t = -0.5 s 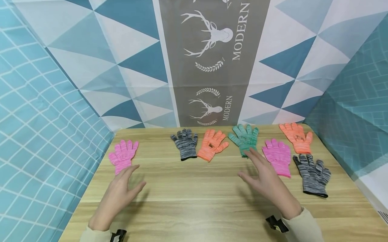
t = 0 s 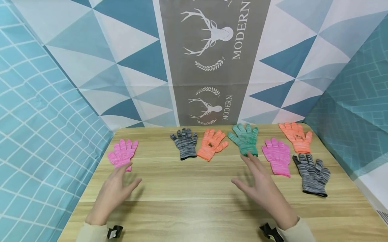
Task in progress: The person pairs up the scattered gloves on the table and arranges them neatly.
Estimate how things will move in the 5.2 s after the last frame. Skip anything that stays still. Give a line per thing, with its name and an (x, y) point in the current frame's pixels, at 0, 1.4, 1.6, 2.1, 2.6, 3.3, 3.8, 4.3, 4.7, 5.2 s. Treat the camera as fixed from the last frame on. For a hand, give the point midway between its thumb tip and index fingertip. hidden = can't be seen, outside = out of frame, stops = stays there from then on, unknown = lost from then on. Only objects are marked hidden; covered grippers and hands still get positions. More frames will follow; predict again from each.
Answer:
left hand: (130, 172) (112, 159) (113, 162) (112, 169) (111, 170) (108, 164) (111, 158) (110, 158) (105, 157) (101, 154)
right hand: (234, 168) (220, 197) (214, 197) (200, 198) (193, 196) (201, 178) (213, 166) (238, 157) (260, 150) (277, 149)

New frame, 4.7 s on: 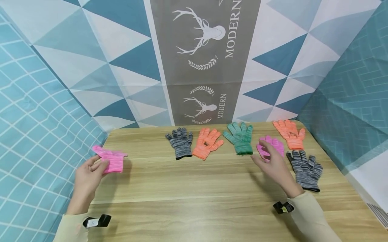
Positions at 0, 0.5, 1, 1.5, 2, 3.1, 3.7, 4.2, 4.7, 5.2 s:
pink knit glove: (112, 159) (109, 156) (109, 154) (116, 152) (125, 151) (147, 155) (173, 167) (197, 181) (202, 181) (202, 187)
pink knit glove: (273, 148) (273, 148) (271, 153) (271, 153) (272, 153) (273, 146) (273, 145) (271, 146) (269, 147) (256, 155)
left hand: (99, 158) (94, 155) (95, 153) (103, 152) (112, 152) (134, 156) (162, 168) (187, 182) (195, 190) (185, 190)
right hand: (254, 148) (271, 147) (280, 157) (278, 163) (277, 162) (279, 150) (278, 148) (275, 150) (271, 150) (258, 156)

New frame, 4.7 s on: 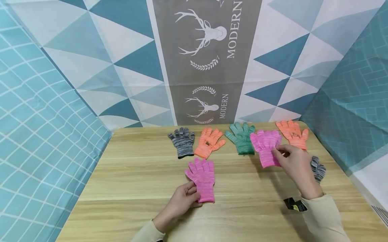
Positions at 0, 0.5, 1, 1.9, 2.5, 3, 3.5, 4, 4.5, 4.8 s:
pink knit glove: (202, 179) (202, 185) (194, 186) (194, 186) (194, 186) (194, 186) (194, 186) (194, 186) hidden hidden
pink knit glove: (267, 146) (254, 153) (238, 159) (210, 172) (201, 177) (201, 179) (201, 181) (201, 182) stops
left hand: (196, 189) (186, 188) (182, 186) (165, 179) (159, 175) (161, 173) (173, 174) (183, 184) (187, 187) (189, 190)
right hand: (272, 150) (259, 156) (242, 164) (214, 179) (203, 184) (201, 187) (202, 190) stops

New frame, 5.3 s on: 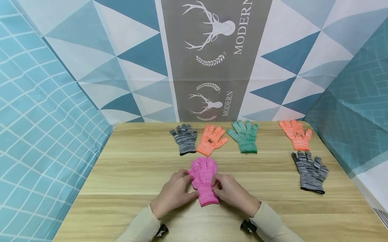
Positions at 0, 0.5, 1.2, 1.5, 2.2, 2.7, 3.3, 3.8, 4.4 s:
pink knit glove: (205, 179) (205, 180) (205, 181) (205, 181) (205, 181) (206, 188) stops
left hand: (193, 188) (195, 190) (195, 192) (195, 193) (194, 193) (194, 200) stops
right hand: (209, 190) (210, 193) (211, 165) (215, 166) (215, 168) (217, 174) (208, 166) (205, 167) (200, 168)

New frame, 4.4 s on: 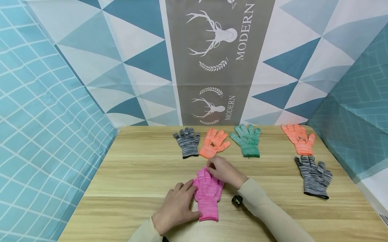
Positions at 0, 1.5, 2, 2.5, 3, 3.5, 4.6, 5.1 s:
right hand: (203, 171) (198, 179) (198, 179) (204, 171) (210, 175) (217, 176) (219, 180) (218, 181)

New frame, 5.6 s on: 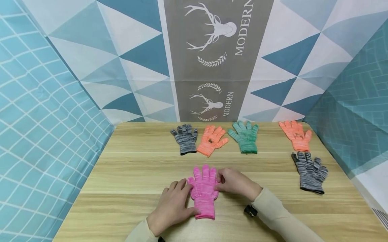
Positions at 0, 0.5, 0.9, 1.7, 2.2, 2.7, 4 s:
pink knit glove: (204, 191) (204, 191) (207, 190) (208, 190) (195, 184) (181, 180) (183, 175)
left hand: (194, 200) (195, 202) (199, 202) (201, 203) (188, 198) (172, 192) (173, 197)
right hand: (214, 188) (214, 188) (218, 187) (213, 193) (200, 186) (185, 181) (204, 173)

